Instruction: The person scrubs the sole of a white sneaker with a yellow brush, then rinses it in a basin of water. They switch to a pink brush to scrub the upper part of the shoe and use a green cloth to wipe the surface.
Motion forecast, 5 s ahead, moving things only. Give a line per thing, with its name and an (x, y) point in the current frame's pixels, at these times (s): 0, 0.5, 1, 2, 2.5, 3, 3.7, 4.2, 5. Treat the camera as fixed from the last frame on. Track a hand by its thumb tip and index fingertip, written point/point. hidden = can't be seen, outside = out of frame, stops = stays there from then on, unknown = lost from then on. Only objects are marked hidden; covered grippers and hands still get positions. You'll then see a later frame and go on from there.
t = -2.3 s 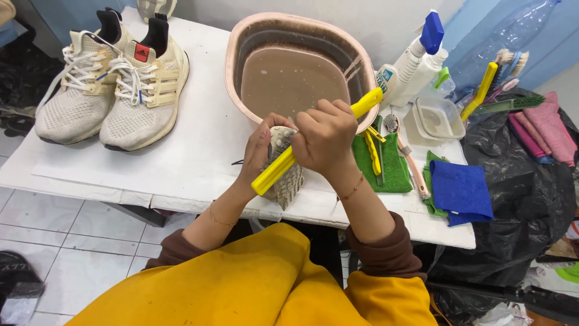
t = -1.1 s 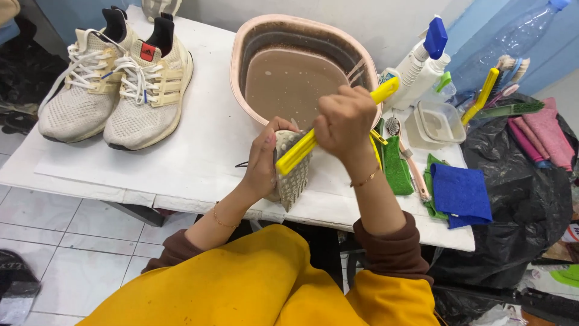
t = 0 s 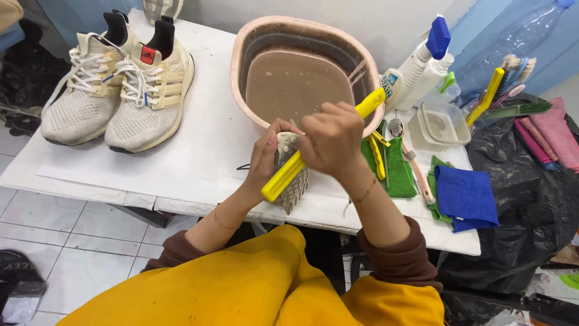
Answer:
white sneaker with studded sole: (289, 172) (293, 173) (289, 175) (284, 172) (285, 168) (282, 171) (276, 171) (287, 175) (281, 171)
long yellow brush: (324, 144) (338, 117) (333, 127) (342, 131) (324, 146) (333, 137) (330, 144) (320, 140) (335, 142)
left hand: (268, 135)/(299, 135) (270, 136)/(297, 136) (264, 139)/(298, 138) (261, 140)/(291, 139) (261, 135)/(292, 136) (255, 139)/(288, 137) (243, 140)/(276, 138) (261, 150)/(287, 152) (252, 133)/(286, 135)
right hand: (300, 134)/(315, 141) (319, 109)/(331, 119) (317, 117)/(328, 125) (327, 121)/(336, 126) (306, 134)/(317, 141) (321, 127)/(329, 134) (323, 133)/(328, 149) (314, 126)/(319, 145) (328, 130)/(332, 139)

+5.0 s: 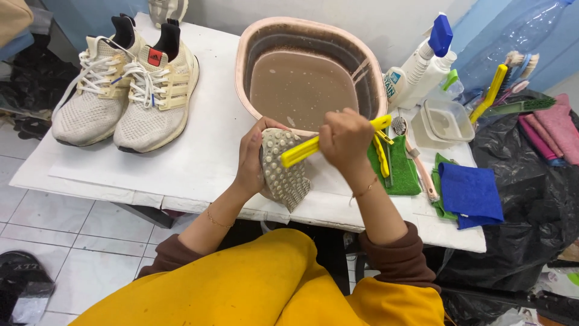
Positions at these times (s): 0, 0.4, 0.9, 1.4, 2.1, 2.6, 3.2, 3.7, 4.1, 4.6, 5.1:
white sneaker with studded sole: (283, 169) (286, 167) (289, 163) (287, 165) (281, 163) (280, 156) (279, 160) (282, 164) (284, 158) (283, 163) (284, 165)
long yellow brush: (337, 140) (348, 129) (326, 143) (344, 132) (356, 119) (308, 169) (313, 163) (344, 133) (322, 162) (338, 143) (364, 137)
left hand: (255, 133)/(288, 134) (273, 132)/(291, 128) (274, 125)/(291, 124) (272, 127)/(288, 123) (260, 126)/(278, 121) (268, 123)/(283, 121) (262, 125)/(277, 124) (262, 127)/(279, 121) (263, 122)/(281, 119) (260, 126)/(279, 122) (258, 126)/(277, 123)
right hand: (330, 128)/(334, 138) (334, 119)/(342, 124) (312, 134)/(321, 138) (331, 122)/(338, 127) (347, 106)/(353, 116) (294, 157)/(301, 161) (298, 153)/(305, 156) (331, 122)/(338, 128) (309, 153)/(316, 158) (329, 135)/(336, 138) (357, 123)/(362, 134)

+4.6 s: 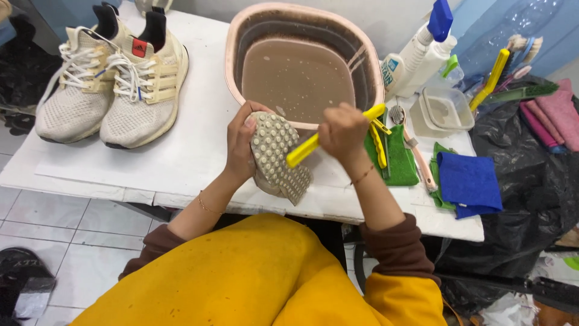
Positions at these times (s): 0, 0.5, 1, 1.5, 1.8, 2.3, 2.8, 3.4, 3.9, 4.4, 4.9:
white sneaker with studded sole: (277, 158) (278, 159) (274, 159) (275, 174) (238, 125) (262, 26) (268, 20) (272, 31) (257, 16) (266, 20) (285, 23)
long yellow brush: (336, 135) (362, 128) (419, 159) (397, 159) stops
pink plastic basin: (303, 68) (303, 68) (303, 68) (304, 70) (305, 74) (309, 90) stops
left hand: (252, 119)/(272, 114) (249, 119)/(271, 115) (236, 150)/(257, 114) (249, 168)/(261, 137) (182, 128)/(201, 65) outside outside outside outside outside (313, 70)/(315, 20)
right hand: (326, 126)/(333, 129) (355, 113)/(360, 124) (417, 155)/(423, 149) (313, 140)/(323, 123) (319, 135)/(325, 135) (321, 154)/(328, 156) (302, 140)/(328, 154) (311, 32)/(299, 51) (327, 106)/(336, 116) (311, 44)/(299, 46) (313, 19)/(288, 22)

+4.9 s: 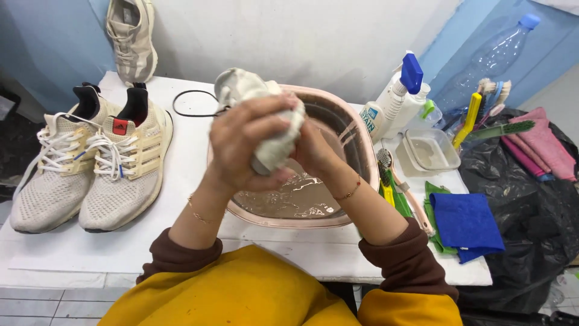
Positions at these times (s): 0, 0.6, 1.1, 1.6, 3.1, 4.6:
white sneaker with studded sole: (261, 113) (281, 102) (239, 100) (248, 104) (296, 138) (273, 212)
left hand: (290, 174)/(288, 123) (284, 104)/(239, 55) (250, 91)/(212, 46) (256, 88)/(220, 50) (342, 168)/(359, 153) (241, 225)/(217, 216)
right hand: (289, 100)/(265, 99) (277, 109)/(312, 64) (307, 148)/(301, 156) (281, 101)/(262, 108) (309, 135)/(296, 147) (348, 163)/(333, 161)

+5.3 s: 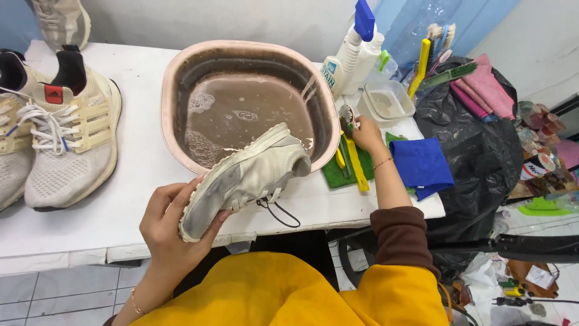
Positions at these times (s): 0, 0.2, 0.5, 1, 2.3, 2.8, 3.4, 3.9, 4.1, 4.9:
white sneaker with studded sole: (246, 178) (232, 179) (237, 171) (232, 187) (238, 196) (246, 197) (240, 196) (241, 185) (238, 184) (229, 206)
pink long-handled brush: (365, 138) (369, 135) (406, 118) (431, 98) (295, 107) (293, 115) (290, 122) (302, 100) (312, 86) (257, 135)
left hand: (225, 205)/(198, 177) (198, 198)/(181, 181) (201, 192)/(184, 175) (187, 219)/(173, 196) (213, 238)/(210, 209) (200, 242)/(225, 210) (220, 236)/(221, 210) (204, 233)/(204, 207) (200, 231)/(198, 203) (210, 231)/(204, 192)
right hand: (356, 130)/(355, 120) (353, 121)/(356, 121) (390, 100)/(388, 99) (397, 105)/(393, 104) (264, 112)/(274, 133) (259, 127)/(275, 143) (257, 127)/(267, 146) (271, 102)/(279, 120) (284, 88)/(295, 104) (222, 148)/(240, 161)

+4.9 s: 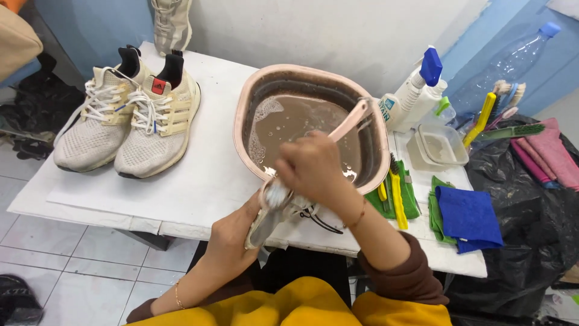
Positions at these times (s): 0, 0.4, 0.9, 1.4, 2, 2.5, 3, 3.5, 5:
white sneaker with studded sole: (279, 210) (291, 202) (288, 205) (295, 199) (297, 192) (285, 184) (286, 179) (280, 195) (285, 178)
pink long-handled brush: (318, 152) (343, 137) (332, 140) (359, 139) (352, 144) (352, 134) (358, 116) (323, 146) (444, 139)
left hand: (256, 229)/(262, 192) (255, 230)/(273, 191) (268, 221)/(276, 188) (263, 226)/(273, 191) (268, 219)/(278, 186) (268, 193)/(278, 175) (266, 193)/(277, 175) (264, 191)/(274, 178) (305, 185)/(312, 178)
right hand: (285, 157)/(296, 172) (307, 141)/(323, 158) (297, 153)/(307, 158) (322, 132)/(332, 157) (320, 141)/(329, 160) (308, 141)/(322, 151) (310, 129)/(322, 137) (279, 163)/(294, 168) (379, 145)/(395, 179)

